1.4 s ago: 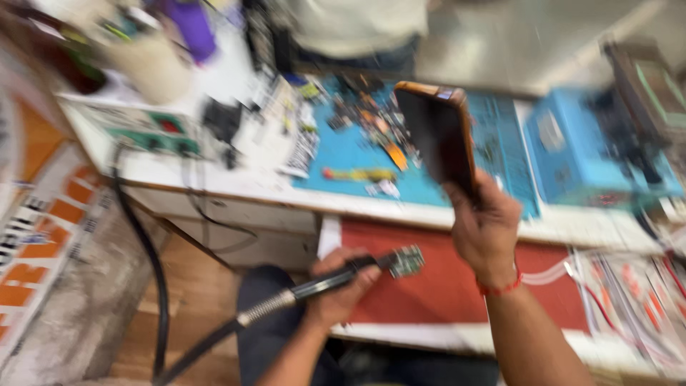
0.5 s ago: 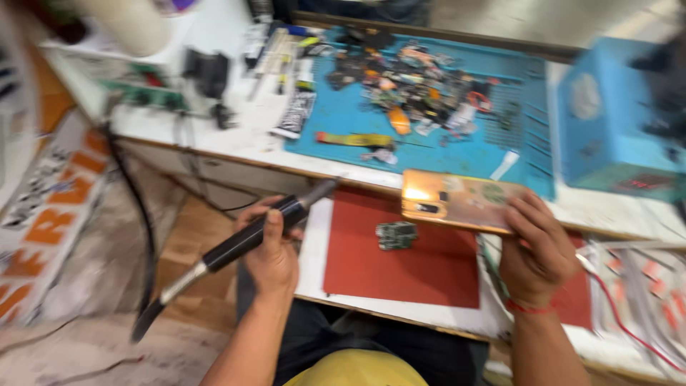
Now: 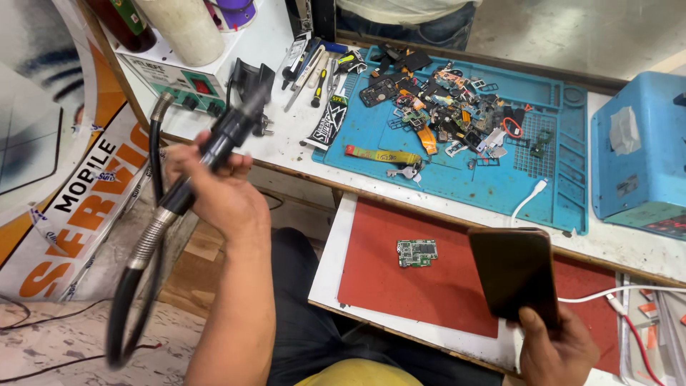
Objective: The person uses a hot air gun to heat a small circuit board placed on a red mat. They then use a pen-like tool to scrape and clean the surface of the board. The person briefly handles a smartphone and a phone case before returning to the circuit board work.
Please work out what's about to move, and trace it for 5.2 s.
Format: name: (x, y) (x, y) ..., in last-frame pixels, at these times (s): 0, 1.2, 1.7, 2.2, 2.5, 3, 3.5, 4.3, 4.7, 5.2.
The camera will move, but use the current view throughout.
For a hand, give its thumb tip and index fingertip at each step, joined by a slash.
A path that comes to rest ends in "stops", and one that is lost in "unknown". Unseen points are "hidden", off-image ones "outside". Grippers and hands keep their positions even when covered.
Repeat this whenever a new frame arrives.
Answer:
black hot air gun handpiece: (209, 159) (261, 79) (269, 128) stops
dark blue smartphone: (513, 277) (525, 284) (460, 283) (386, 267) (387, 269) (395, 277) (404, 276) (396, 279) (407, 283) (392, 245)
translucent amber phone case: (517, 274) (529, 283) (463, 283) (386, 267) (387, 269) (395, 277) (405, 273) (402, 268) (465, 252) (534, 339)
left hand: (179, 148)/(191, 151) (241, 98)/(256, 104) (352, 218)/(349, 214) (381, 249)/(381, 234) (385, 252)/(384, 239) (390, 267)/(391, 248) (425, 298)/(406, 256) (417, 311)/(421, 268) (406, 305)/(429, 284) (364, 224)/(417, 232)
right hand: (527, 309)/(532, 301) (536, 325)/(538, 318) (486, 328)/(482, 308) (439, 322)/(427, 307) (442, 324)/(434, 305) (454, 327)/(439, 310) (454, 326)/(447, 288) (445, 323)/(432, 289) (525, 295)/(522, 273) (594, 348)/(592, 334)

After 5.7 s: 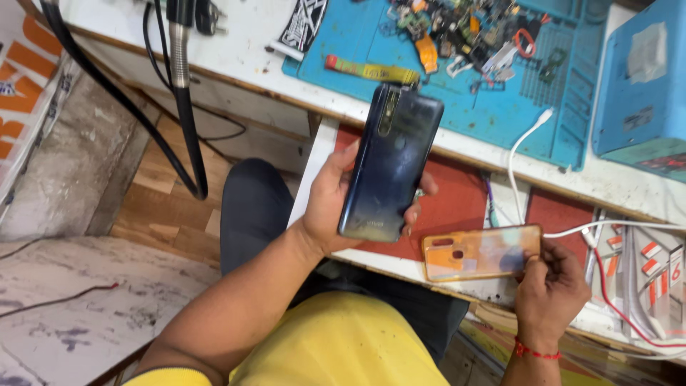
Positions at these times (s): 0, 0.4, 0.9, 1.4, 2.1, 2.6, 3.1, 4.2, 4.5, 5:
black hot air gun handpiece: (180, 10) (180, 10) (180, 10) (180, 10) (180, 10) (180, 10) (180, 10) (180, 10) (180, 10) outside
dark blue smartphone: (390, 164) (394, 177) (395, 182) (399, 180) (408, 205) (490, 225) hidden hidden hidden hidden
translucent amber phone case: (482, 253) (480, 254) (484, 193) (399, 182) (411, 203) (491, 223) hidden hidden hidden hidden
small green circuit board: hidden hidden hidden hidden hidden (412, 189) (416, 200) (394, 185) (398, 195) (398, 195)
left hand: (355, 142)/(420, 152) (362, 157)/(419, 164) (398, 186)/(408, 167) (404, 178)/(402, 158) (391, 164)/(399, 156) (393, 201)/(391, 190) (386, 215)/(381, 212) (372, 205)/(367, 202) (212, 81)/(231, 84) outside
right hand: (540, 254)/(539, 241) (537, 254)/(541, 241) (480, 247)/(524, 217) (430, 246)/(444, 204) (424, 246)/(443, 211) (522, 277)/(537, 259) unknown

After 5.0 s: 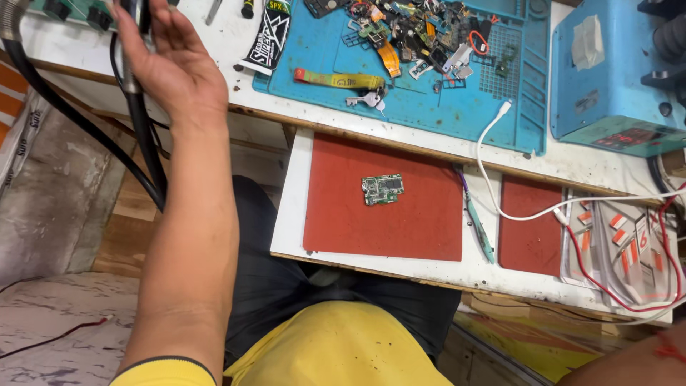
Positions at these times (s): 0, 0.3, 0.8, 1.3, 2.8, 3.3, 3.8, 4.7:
black hot air gun handpiece: (133, 11) (258, 116) (325, 218) (321, 164) (308, 168) (317, 166) (328, 177) (336, 167)
left hand: (109, 16)/(149, 10) (208, 129)/(223, 120) (343, 231)/(346, 215) (339, 171)/(344, 173) (339, 176)/(341, 177) (334, 173)/(337, 176) (340, 178)/(342, 177) (343, 178)/(344, 174)
right hand: (619, 236)/(642, 232) (480, 234)/(526, 215) (350, 256)/(374, 211) (410, 203)/(410, 177) stops

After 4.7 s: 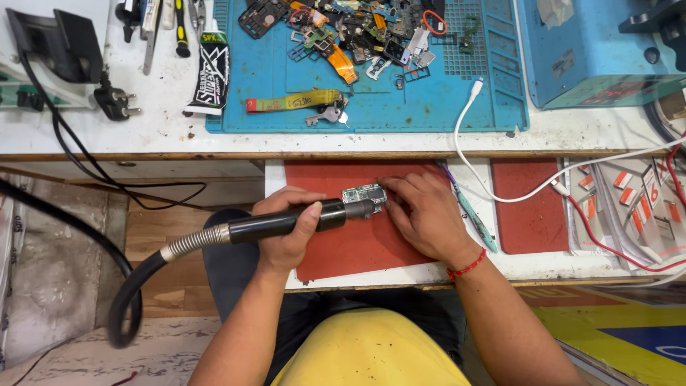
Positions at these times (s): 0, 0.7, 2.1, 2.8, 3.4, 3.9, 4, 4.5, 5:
black hot air gun handpiece: (285, 222) (281, 215) (280, 214) (274, 213) (278, 212) (278, 212) (282, 216) (280, 214) (279, 210)
left hand: (316, 199)/(316, 194) (314, 201)/(316, 195) (309, 197)/(311, 191) (302, 193)/(306, 189) (309, 194)/(311, 190) stops
right hand: (388, 203)/(382, 181) (388, 202)/(381, 180) (389, 201)/(384, 179) (395, 190)/(399, 185) (393, 201)/(388, 172) stops

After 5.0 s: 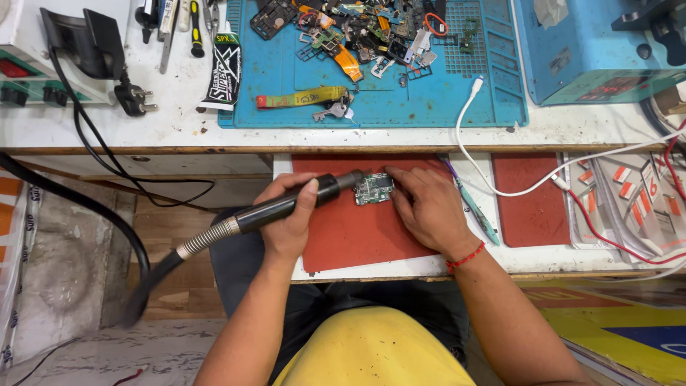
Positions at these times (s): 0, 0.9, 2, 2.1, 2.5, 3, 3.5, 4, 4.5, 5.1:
black hot air gun handpiece: (286, 204) (285, 206) (284, 208) (289, 211) (281, 206) (287, 208) (294, 216) (293, 217) (289, 208) (298, 216)
left hand: (317, 189)/(319, 183) (317, 190)/(318, 185) (315, 192)/(318, 188) (316, 192)/(318, 187) (313, 188)/(314, 183) (319, 191)/(316, 184) (322, 194)/(322, 187) (322, 196)/(320, 187) (321, 194)/(322, 187) (328, 198)/(328, 190)

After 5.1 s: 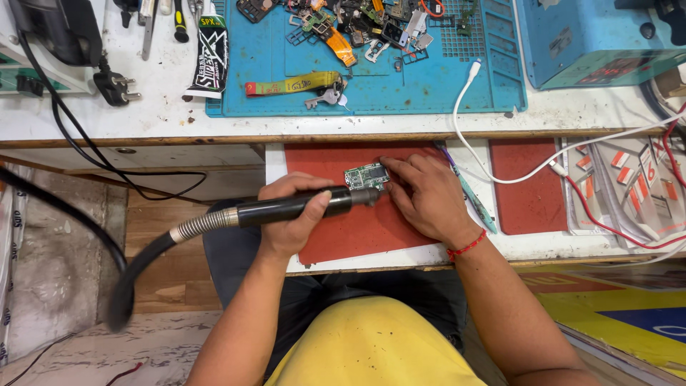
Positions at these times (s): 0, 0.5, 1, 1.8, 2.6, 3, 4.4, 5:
black hot air gun handpiece: (293, 207) (292, 204) (283, 197) (293, 205) (287, 202) (291, 208) (291, 203) (276, 194)
left hand: (323, 189)/(323, 180) (326, 190)/(323, 177) (319, 184)/(319, 174) (322, 186)/(322, 177) (319, 183)/(317, 176) (324, 193)/(323, 184) (323, 189)/(322, 178) (306, 176)/(308, 170)

